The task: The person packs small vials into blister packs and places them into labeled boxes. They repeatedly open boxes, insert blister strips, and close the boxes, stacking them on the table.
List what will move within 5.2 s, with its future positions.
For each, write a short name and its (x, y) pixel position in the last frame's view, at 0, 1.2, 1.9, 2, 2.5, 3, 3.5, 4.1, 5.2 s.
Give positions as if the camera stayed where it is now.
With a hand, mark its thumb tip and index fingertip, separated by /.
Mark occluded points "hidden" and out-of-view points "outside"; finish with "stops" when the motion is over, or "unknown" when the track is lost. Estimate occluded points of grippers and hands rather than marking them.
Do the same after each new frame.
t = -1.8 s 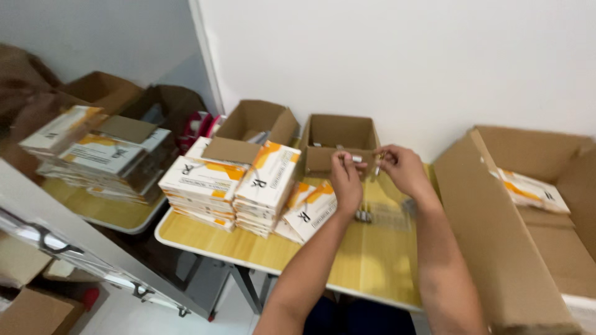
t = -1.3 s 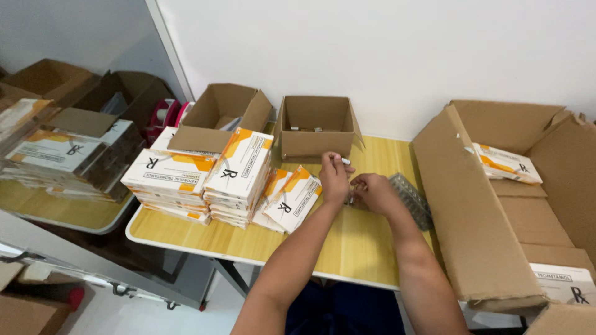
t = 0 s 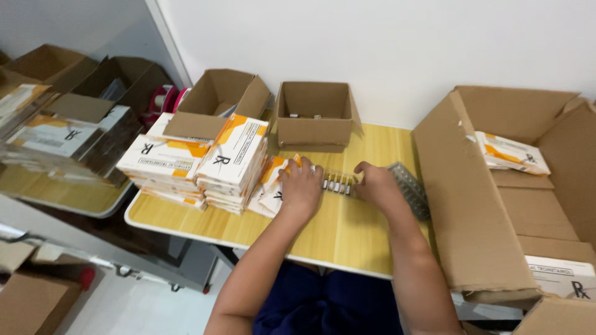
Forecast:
left hand: (315, 187)/(315, 167) (346, 208)/(339, 176) (311, 121)/(307, 118) (311, 118)/(308, 116) (308, 110)/(306, 110) (313, 67)/(312, 75) (330, 141)/(336, 143) (338, 157)/(340, 160) (356, 185)/(360, 166)
right hand: (357, 188)/(358, 174) (354, 192)/(353, 187) (332, 106)/(331, 106) (330, 110)/(329, 109) (319, 115)/(320, 114) (316, 106)/(317, 102) (354, 153)/(357, 149) (351, 203)/(349, 196) (371, 192)/(376, 191)

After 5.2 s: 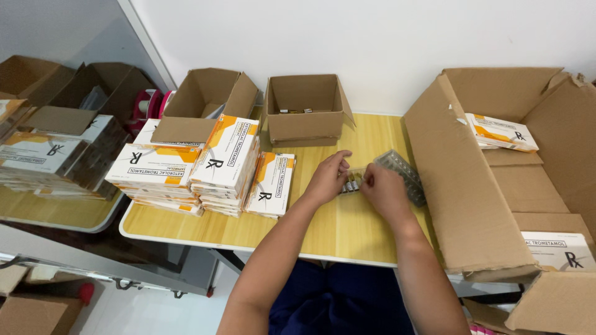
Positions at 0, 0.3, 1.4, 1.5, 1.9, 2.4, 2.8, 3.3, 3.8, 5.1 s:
small amber vial: hidden hidden hidden hidden hidden (320, 83) (346, 158) (349, 158) (372, 171) hidden
left hand: (347, 174)/(350, 154) (345, 175)/(351, 159) (291, 98)/(286, 97) (292, 99)/(287, 98) (291, 94)/(287, 94) (319, 89)/(321, 78) (349, 158)/(350, 152) (355, 159)/(357, 152) (361, 172)/(358, 155) (359, 180)/(358, 177)
right hand: (363, 179)/(368, 178) (361, 183)/(362, 181) (288, 97)/(288, 97) (282, 98)/(283, 100) (298, 91)/(297, 94) (351, 109)/(354, 104) (365, 180)/(367, 179) (363, 179)/(367, 178) (379, 165)/(380, 163) (374, 183)/(370, 180)

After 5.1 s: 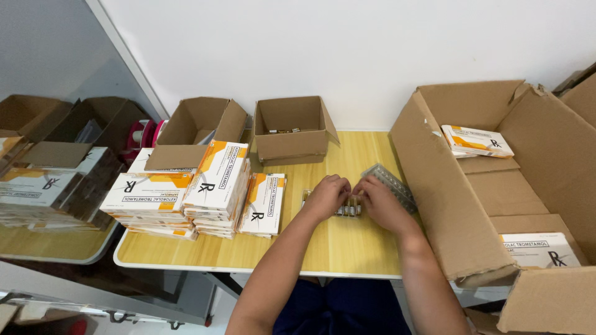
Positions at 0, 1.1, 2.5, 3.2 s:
white and orange Rx medicine box: hidden hidden (494, 71) (359, 167)
left hand: (347, 194)/(346, 191) (452, 144)/(454, 133) (363, 167)/(358, 150) (307, 171)/(311, 159)
right hand: (360, 196)/(357, 194) (444, 30)/(453, 23) (507, 93)/(520, 78) (350, 156)/(349, 149)

